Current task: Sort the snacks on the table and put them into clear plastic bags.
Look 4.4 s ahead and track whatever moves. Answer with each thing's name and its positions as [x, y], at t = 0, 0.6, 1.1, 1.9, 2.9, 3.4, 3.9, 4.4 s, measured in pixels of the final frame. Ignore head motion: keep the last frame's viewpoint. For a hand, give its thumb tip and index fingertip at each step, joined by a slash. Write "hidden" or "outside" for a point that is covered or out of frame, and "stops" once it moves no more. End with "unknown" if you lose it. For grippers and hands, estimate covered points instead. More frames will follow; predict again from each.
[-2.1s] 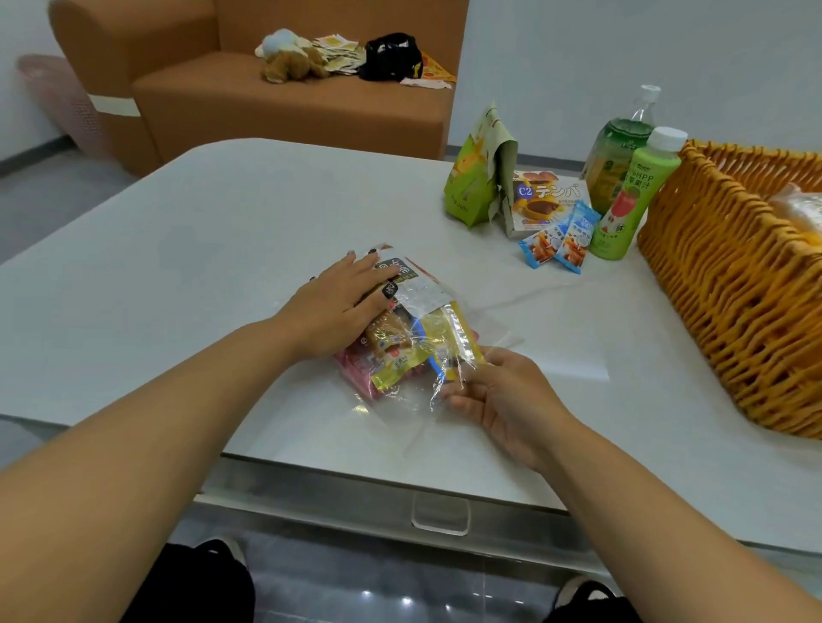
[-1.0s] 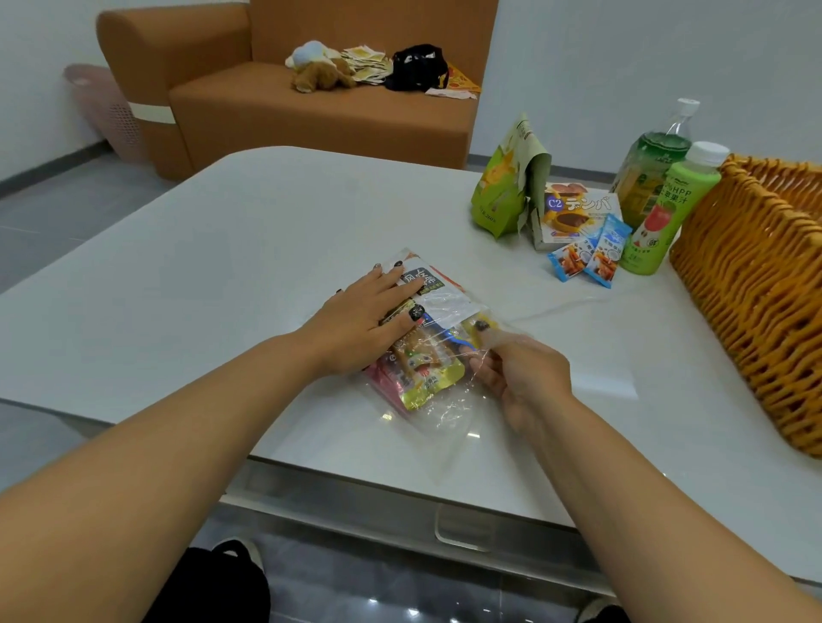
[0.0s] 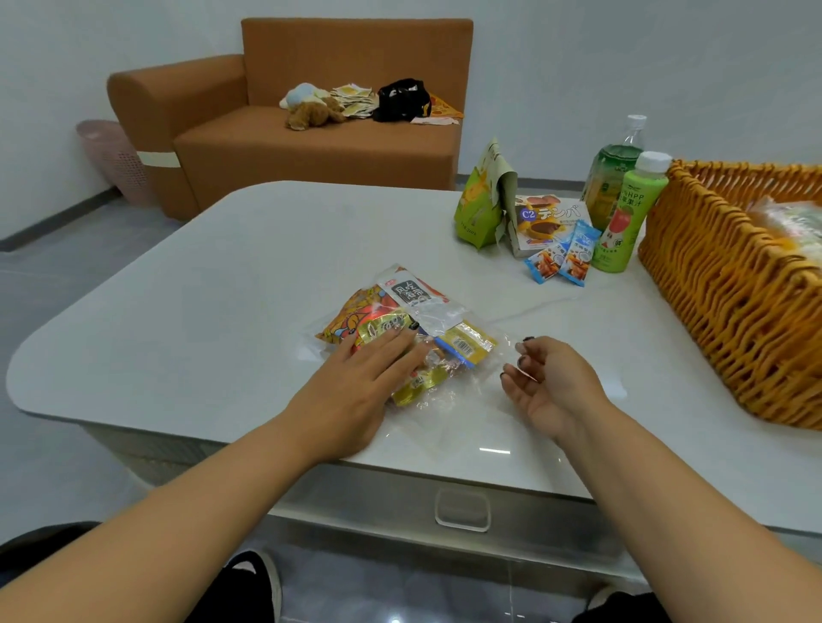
clear plastic bag of pink packets and biscuits: [401, 337] [412, 315] [442, 328] [433, 370] [439, 349] [454, 362] [459, 384] [459, 398]
small yellow snack packet with blue edge: [466, 343] [475, 324] [490, 251] [461, 294] [464, 272] hidden hidden hidden
left hand: [381, 395]/[421, 342] [405, 352]/[434, 323] [373, 251]/[410, 250] [369, 286]/[393, 298] [347, 231]/[387, 268] [381, 280]/[388, 260] [384, 334]/[391, 294] [387, 352]/[389, 338]
right hand: [519, 349]/[513, 349] [562, 331]/[556, 333] [521, 272]/[520, 240] [486, 277]/[473, 282] [518, 231]/[503, 256] [547, 281]/[544, 248] [551, 324]/[553, 285] [523, 331]/[542, 305]

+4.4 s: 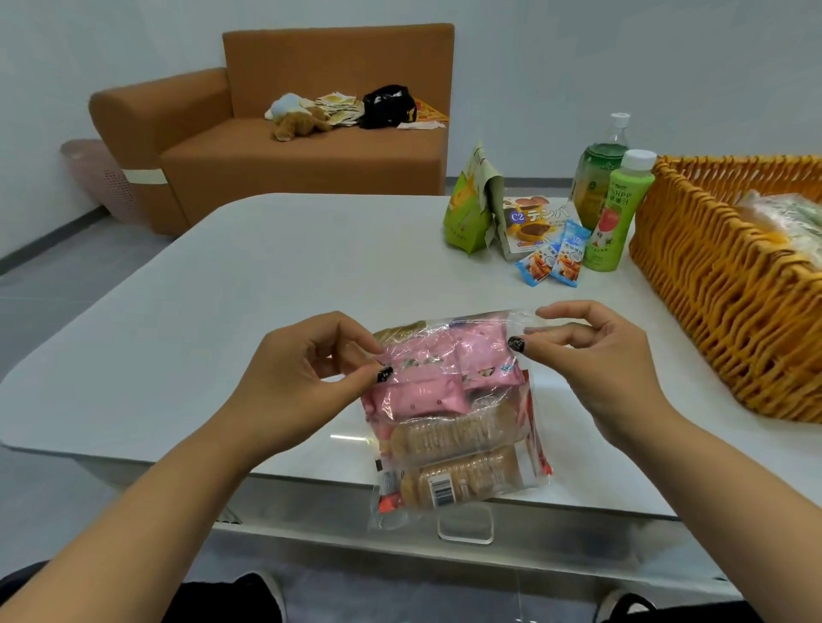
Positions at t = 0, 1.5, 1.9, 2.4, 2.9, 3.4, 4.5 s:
clear plastic bag of pink packets and biscuits: [455, 414] [458, 375] [468, 390] [460, 363] [464, 363] [434, 361] [465, 372]
left hand: [378, 370]/[379, 356] [382, 329]/[415, 332] [408, 325]/[437, 341] [401, 311]/[434, 317] [395, 315]/[430, 310] [343, 278]/[386, 298] [426, 267]/[437, 324]
right hand: [516, 341]/[534, 313] [522, 324]/[500, 329] [511, 332]/[524, 257] [471, 388]/[499, 314] [537, 307]/[550, 298] [531, 330]/[518, 321] [498, 400]/[478, 348]

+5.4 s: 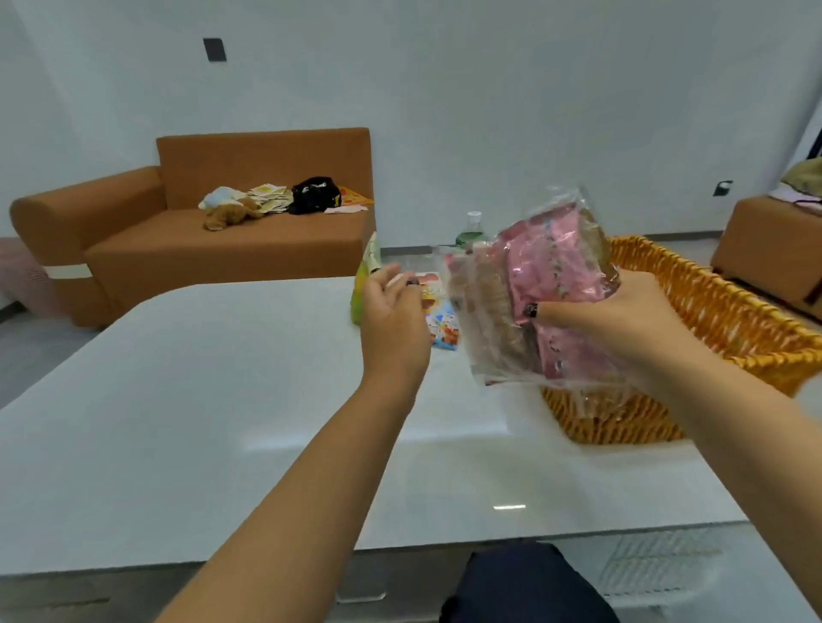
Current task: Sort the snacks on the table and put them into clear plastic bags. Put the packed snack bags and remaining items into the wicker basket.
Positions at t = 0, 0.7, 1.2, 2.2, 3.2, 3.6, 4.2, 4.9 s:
clear plastic bag of pink packets and biscuits: [539, 298] [725, 245] [675, 309] [656, 305] [665, 301] stops
left hand: [411, 286]/[406, 266] [585, 313]/[552, 294] [588, 310]/[555, 293] [588, 311]/[553, 295] [366, 412]/[367, 378] [333, 395]/[332, 371] [331, 326]/[331, 316] [340, 128]/[345, 147]
right hand: [531, 315]/[540, 292] [721, 256]/[753, 255] [692, 315]/[699, 315] [644, 311]/[661, 300] [412, 413]/[417, 368] [385, 406]/[381, 378] [375, 356]/[362, 343] [398, 154]/[391, 154]

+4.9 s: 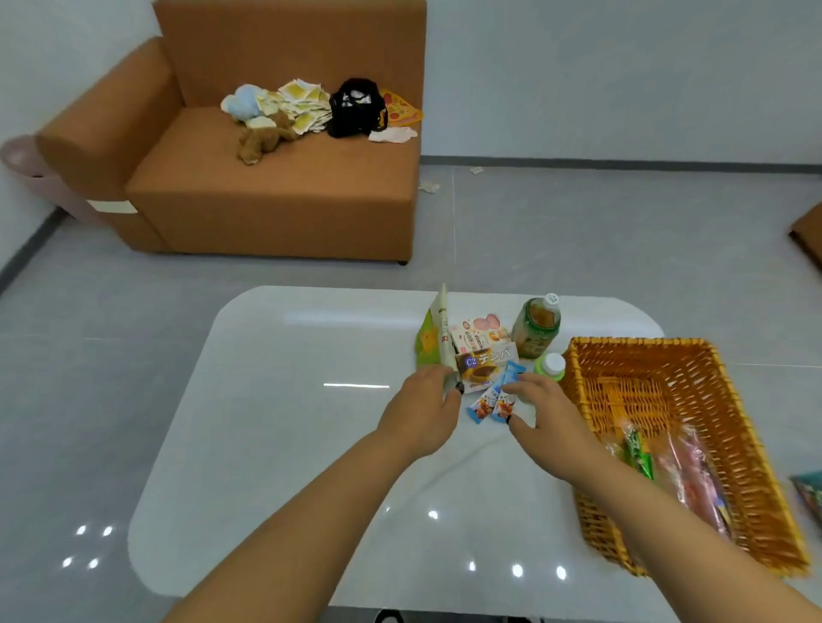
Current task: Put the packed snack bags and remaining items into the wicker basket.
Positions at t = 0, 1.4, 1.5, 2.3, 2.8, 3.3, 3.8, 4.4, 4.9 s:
green stand-up snack pouch: [435, 334] [436, 335] [433, 341] [636, 331] [648, 372] [605, 380] [613, 379] [610, 385] [646, 390]
left hand: [456, 383]/[452, 366] [430, 350]/[430, 348] [423, 353]/[429, 353] [626, 300]/[638, 297] [632, 345]/[632, 324] [585, 365]/[594, 349] [615, 402]/[614, 390] [611, 411]/[609, 404] [595, 385]/[607, 377]
right hand: [508, 417]/[497, 386] [515, 365]/[506, 352] [519, 369]/[510, 357] [660, 317]/[634, 306] [686, 360]/[674, 367] [648, 361]/[636, 364] [630, 367]/[630, 370] [629, 372]/[623, 368] [601, 349]/[587, 336]

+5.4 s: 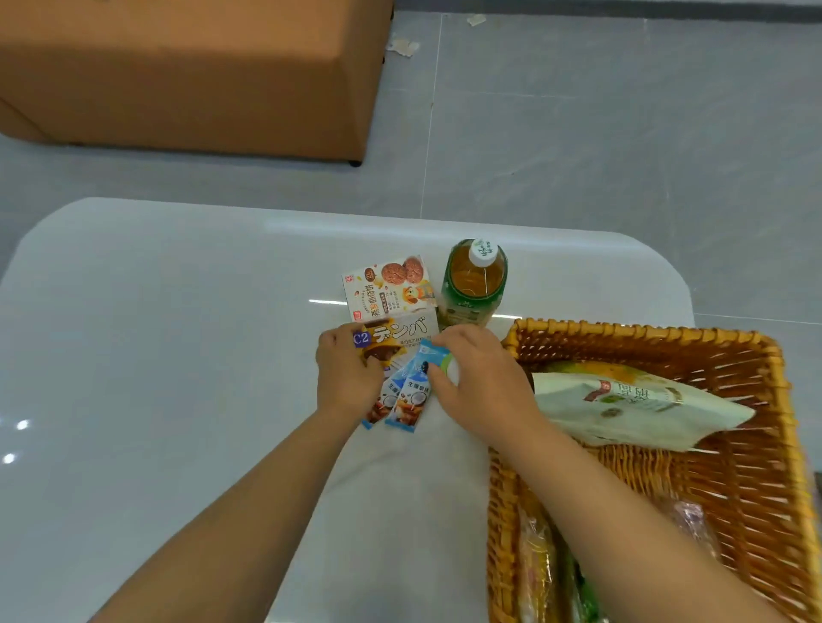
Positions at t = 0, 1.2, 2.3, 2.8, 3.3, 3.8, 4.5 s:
white and brown C2 biscuit box: [396, 338] [377, 367] [358, 405] [689, 539] outside outside [585, 453]
white cookie box: [389, 289] [394, 307] [286, 349] [423, 414] [534, 425] [545, 418] [491, 418]
left hand: [369, 354]/[362, 325] [410, 346]/[382, 320] [336, 381]/[309, 384] [437, 427]/[379, 433] [537, 441]/[487, 444] [527, 428]/[495, 436] [481, 433]/[443, 434]
right hand: [430, 357]/[432, 325] [434, 357]/[442, 360] [444, 362]/[440, 348] [658, 532]/[644, 455] [784, 418]/[765, 369] [759, 477]/[808, 423] [576, 435]/[549, 402]

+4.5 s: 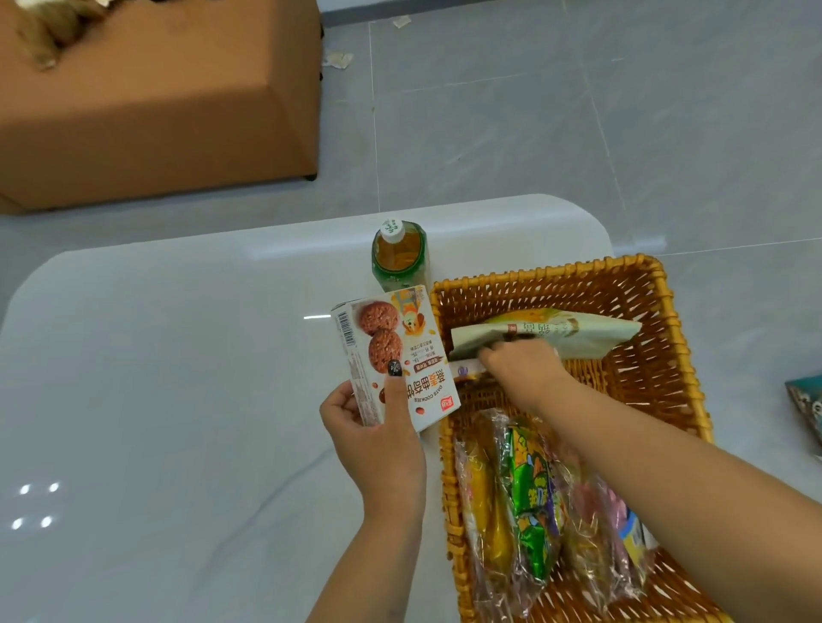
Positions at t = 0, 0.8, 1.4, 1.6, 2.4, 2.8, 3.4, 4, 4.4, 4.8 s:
white and brown C2 biscuit box: [473, 370] [534, 367] stops
white cookie box: [397, 358] [481, 372] [534, 396] [532, 393] [532, 386] [528, 397] [528, 390] stops
blue Nescafe sachet: [375, 417] [375, 417] [375, 417] [375, 417] [375, 417] [375, 417] [370, 386] [340, 422] [424, 423] [427, 383]
blue Nescafe sachet: [404, 407] [404, 407] [404, 407] [404, 407] [404, 407] [404, 407] [396, 387] [388, 423] [479, 444] [487, 413]
left hand: [391, 372]/[359, 379] [468, 381]/[442, 345] [497, 395]/[499, 362] [494, 395]/[493, 361] [489, 382]/[487, 363] [398, 339]/[401, 333] [417, 400]/[361, 409] [403, 419]/[382, 409] [445, 415]/[465, 428] [428, 385]/[428, 383]
right hand: [506, 372]/[481, 349] [547, 345]/[533, 360] [542, 364]/[545, 358] [541, 380]/[554, 351] [548, 364]/[550, 361] [571, 358]/[564, 362] [489, 396]/[486, 388] [466, 396]/[451, 381] [485, 415]/[472, 410] [485, 398]/[485, 379]

